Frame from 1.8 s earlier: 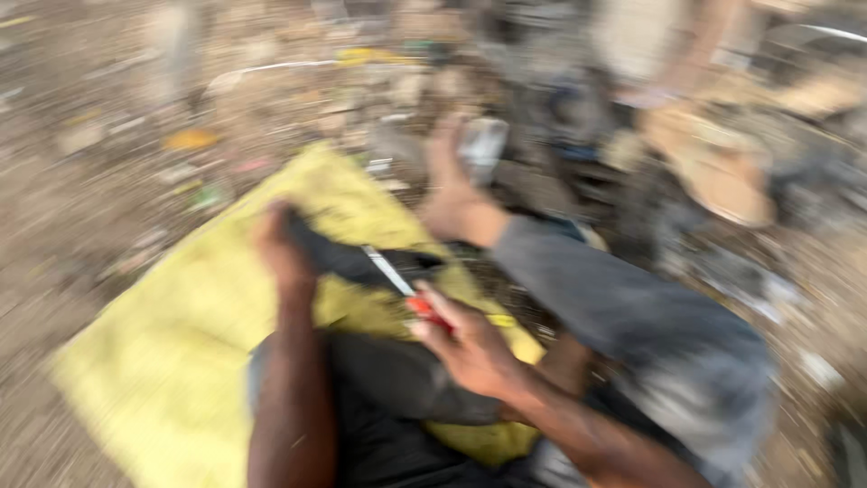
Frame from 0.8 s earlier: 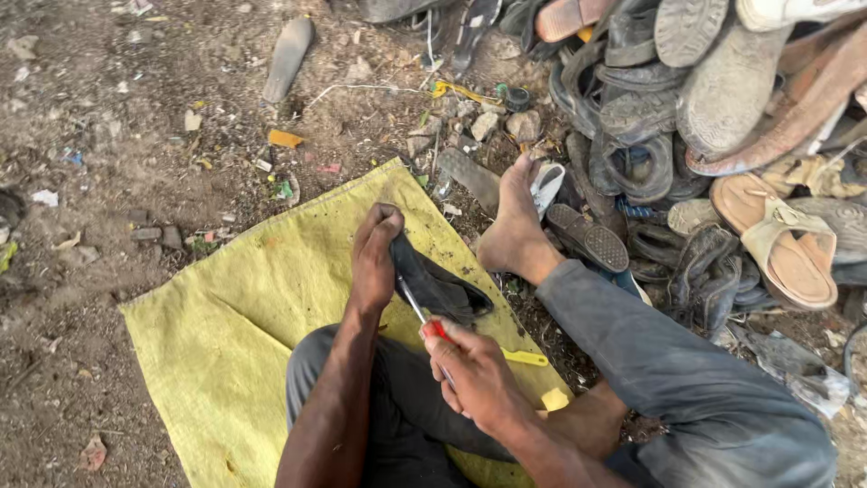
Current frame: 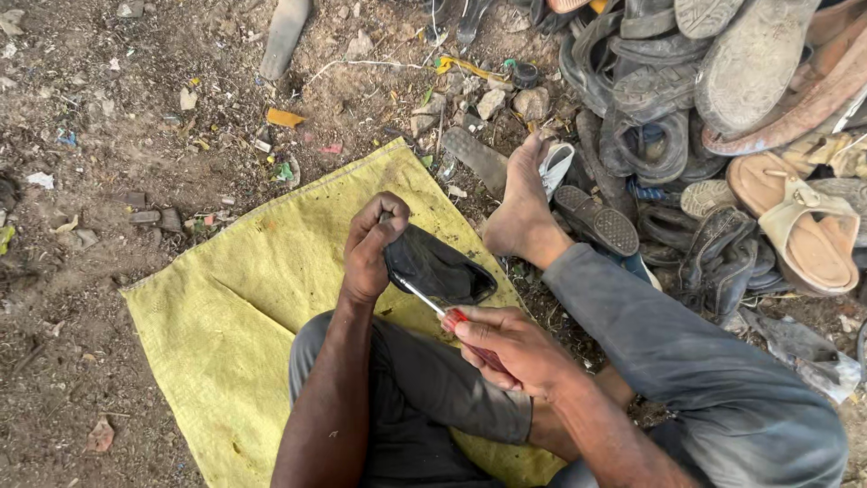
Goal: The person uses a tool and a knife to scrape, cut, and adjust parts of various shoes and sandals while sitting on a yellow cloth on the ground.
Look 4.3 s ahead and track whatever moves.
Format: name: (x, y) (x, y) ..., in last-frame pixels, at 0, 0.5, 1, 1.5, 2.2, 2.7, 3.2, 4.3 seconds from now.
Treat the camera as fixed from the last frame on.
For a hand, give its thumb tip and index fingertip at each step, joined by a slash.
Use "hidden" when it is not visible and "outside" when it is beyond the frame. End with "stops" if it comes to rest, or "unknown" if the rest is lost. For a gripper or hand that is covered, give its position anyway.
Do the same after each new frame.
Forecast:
black leather shoe: (433, 267) (436, 263) (439, 267) (472, 238) (466, 212) (516, 232) (503, 219) (356, 270)
red-handled screwdriver: (452, 319) (423, 322) (432, 312) (518, 271) (468, 267) (550, 271) (535, 234) (498, 237)
left hand: (393, 222)/(400, 223) (395, 215)/(401, 214) (394, 218)/(391, 221) (499, 251)/(460, 215) (491, 203)/(453, 183) (538, 261)/(499, 180) (518, 261)/(506, 186) (461, 236)/(460, 245)
right hand: (460, 326)/(440, 322) (428, 326)/(416, 340) (441, 303)/(436, 318) (513, 305)/(517, 278) (456, 273)/(467, 270) (537, 285)/(556, 283) (536, 262)/(564, 242) (501, 252)/(510, 251)

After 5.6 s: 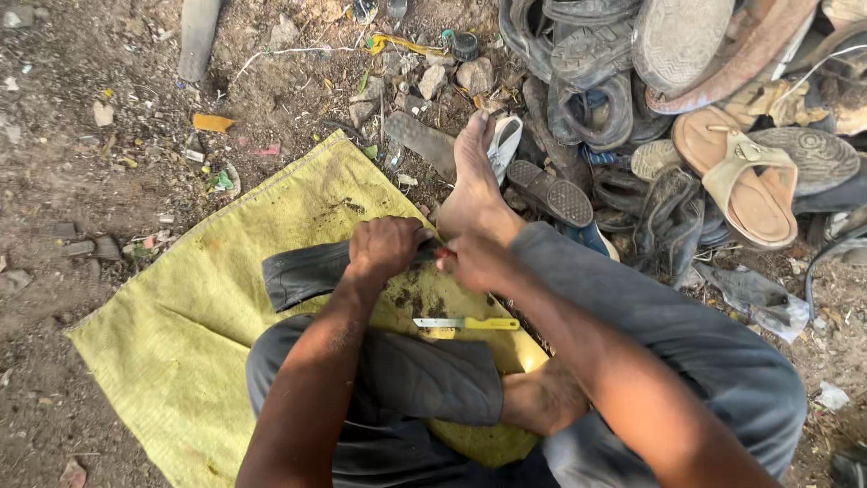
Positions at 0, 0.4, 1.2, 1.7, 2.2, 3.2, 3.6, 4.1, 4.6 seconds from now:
black leather shoe: (318, 268) (324, 248) (315, 239) (323, 267) (322, 270) (356, 266) (380, 280) (405, 274) (400, 275)
red-handled screwdriver: (442, 252) (422, 272) (423, 279) (424, 279) (470, 297) hidden hidden hidden hidden
left hand: (429, 228)/(413, 231) (438, 215)/(419, 218) (424, 246)/(413, 235) (441, 242)/(421, 238) (428, 211)/(408, 211) (323, 213)/(316, 185) (331, 197)/(349, 204) (391, 189)/(406, 203) (374, 128)/(395, 168)
right hand: (437, 266)/(450, 263) (413, 271)/(422, 272) (421, 284)/(430, 281) (418, 299)/(423, 291) (467, 314)/(467, 301) (340, 228)/(361, 210) (362, 225)/(390, 227) (402, 237)/(426, 236) (404, 248)/(413, 246)

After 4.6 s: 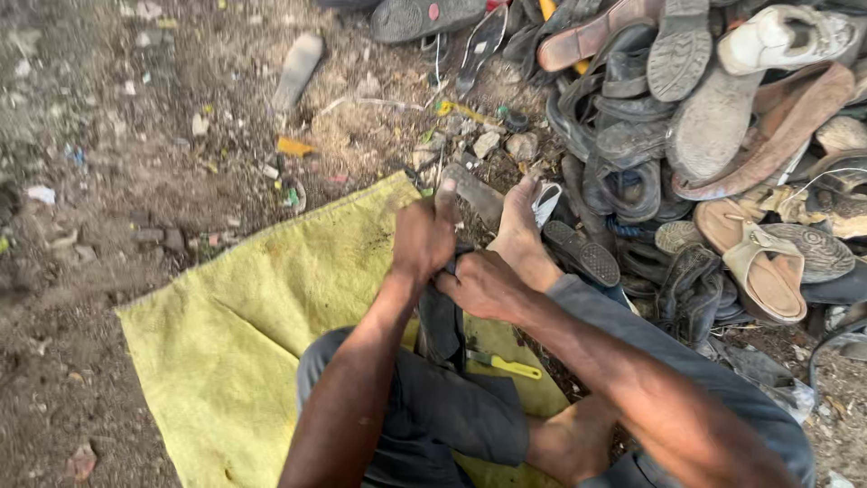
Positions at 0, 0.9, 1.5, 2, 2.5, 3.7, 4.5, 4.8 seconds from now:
black leather shoe: (440, 312) (432, 312) (442, 327) (444, 311) (427, 285) (417, 288) (402, 306) (409, 304)
red-handled screwdriver: hidden hidden hidden hidden (539, 344) (539, 344) (522, 361) (436, 365)
left hand: (446, 185)/(451, 221) (436, 265)/(438, 258) (451, 279)/(444, 278) (434, 258)/(436, 251) (416, 221)/(423, 229) (426, 242)/(416, 200) (375, 243)/(394, 231) (396, 254)/(405, 238)
right hand: (446, 290)/(452, 290) (434, 274)/(437, 293) (447, 305)/(462, 333) (463, 310)/(466, 312) (433, 330)/(429, 324) (429, 358)/(434, 340) (519, 373)/(526, 364) (439, 375)/(426, 358)

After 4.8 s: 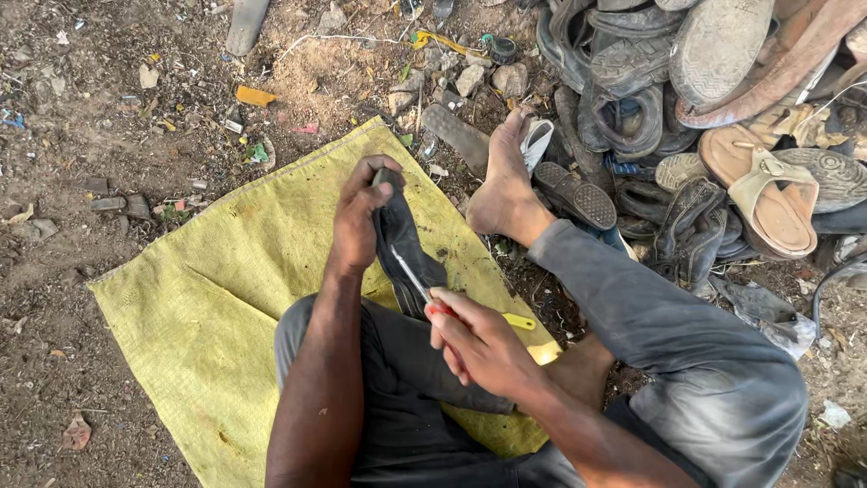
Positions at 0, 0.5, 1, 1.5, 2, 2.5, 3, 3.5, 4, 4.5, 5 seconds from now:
black leather shoe: (402, 244) (490, 265) (477, 258) (465, 273) (468, 253) (468, 289) (432, 265) (435, 254) (468, 276) (457, 279) (493, 268)
red-handled screwdriver: (433, 308) (556, 356) (495, 337) (507, 351) (487, 294) (489, 274) (496, 306) (447, 287) (522, 254) (502, 256) (525, 239)
left hand: (384, 189)/(394, 171) (520, 257)/(505, 225) (483, 216)/(467, 196) (465, 230)/(450, 212) (493, 243)/(475, 217) (457, 302)/(475, 244) (412, 196)/(413, 173) (414, 196)/(418, 180) (493, 256)/(470, 202) (446, 278)/(457, 222) (496, 224)/(480, 191)
right hand: (438, 318)/(423, 300) (525, 326)/(543, 358) (487, 316)/(478, 320) (479, 321)/(478, 339) (478, 304)/(479, 306) (485, 272)/(477, 244) (480, 323)/(495, 315) (441, 283)/(439, 305) (526, 282)/(531, 258) (495, 270)/(492, 249) (529, 249)/(535, 238)

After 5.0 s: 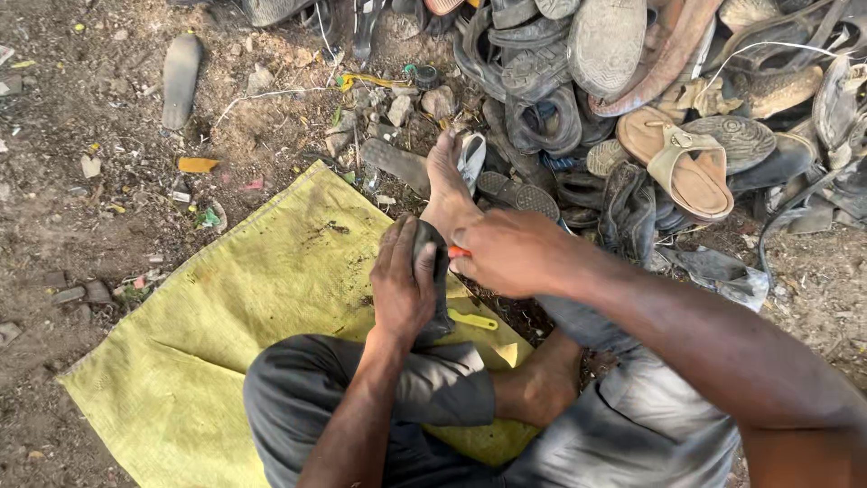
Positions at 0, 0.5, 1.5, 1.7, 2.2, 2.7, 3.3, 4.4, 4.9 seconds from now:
black leather shoe: (433, 285) (403, 297) (381, 294) (370, 292) (382, 292) (355, 293) (339, 267) (337, 285) (340, 298)
red-handled screwdriver: (457, 252) (440, 275) (395, 267) (421, 272) hidden hidden hidden hidden hidden
left hand: (427, 244)/(407, 218) (381, 223)/(389, 216) (362, 212)/(359, 225) (343, 207)/(342, 213) (333, 218)/(343, 207) (302, 195)/(311, 222) (304, 194)/(312, 220) (327, 190)/(318, 219) (344, 223)/(330, 234)
right hand: (461, 260)/(468, 249) (412, 282)/(405, 216) (397, 271)/(400, 267) (404, 277)/(418, 267) (365, 242)/(390, 245) (339, 270)/(356, 265) (343, 285)/(379, 286) (349, 296)/(360, 289) (339, 292)/(346, 283)

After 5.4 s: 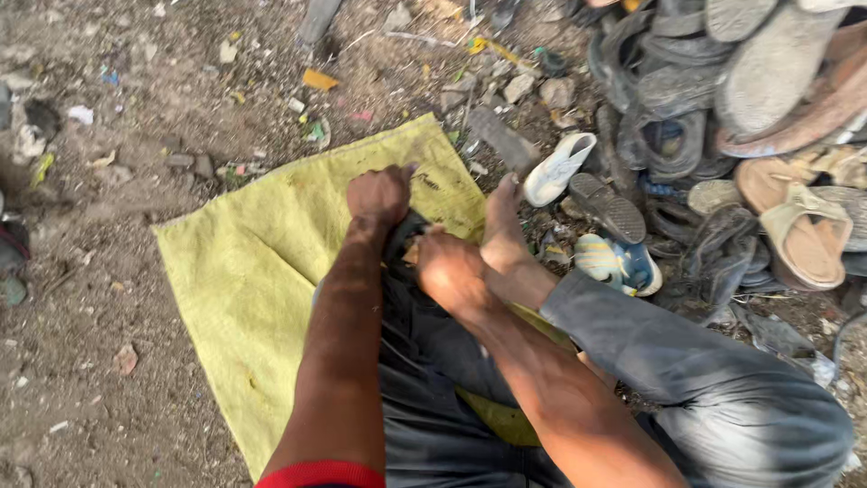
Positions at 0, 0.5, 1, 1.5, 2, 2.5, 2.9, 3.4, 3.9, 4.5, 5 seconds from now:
black leather shoe: (404, 244) (462, 293) (484, 257) (445, 208) (438, 188) (453, 273) (467, 287) (460, 310) (464, 302) (458, 313) (466, 343)
left hand: (413, 168)/(397, 185) (453, 171)/(432, 183) (473, 201)/(460, 220) (427, 160)/(435, 178) (396, 121)/(403, 153) (389, 139)/(389, 162) (373, 107)/(375, 142) (299, 102)/(339, 87) (436, 167)/(421, 190) (411, 163)/(397, 191) (429, 163)/(419, 192)
right hand: (419, 248)/(425, 252) (502, 320)/(517, 312) (514, 255)/(517, 220) (462, 256)/(477, 179) (447, 252)/(465, 213) (464, 278)/(486, 275) (490, 342)/(519, 296) (415, 249)/(473, 211) (430, 245)/(460, 231) (418, 257)/(429, 248) (434, 281)/(426, 275)

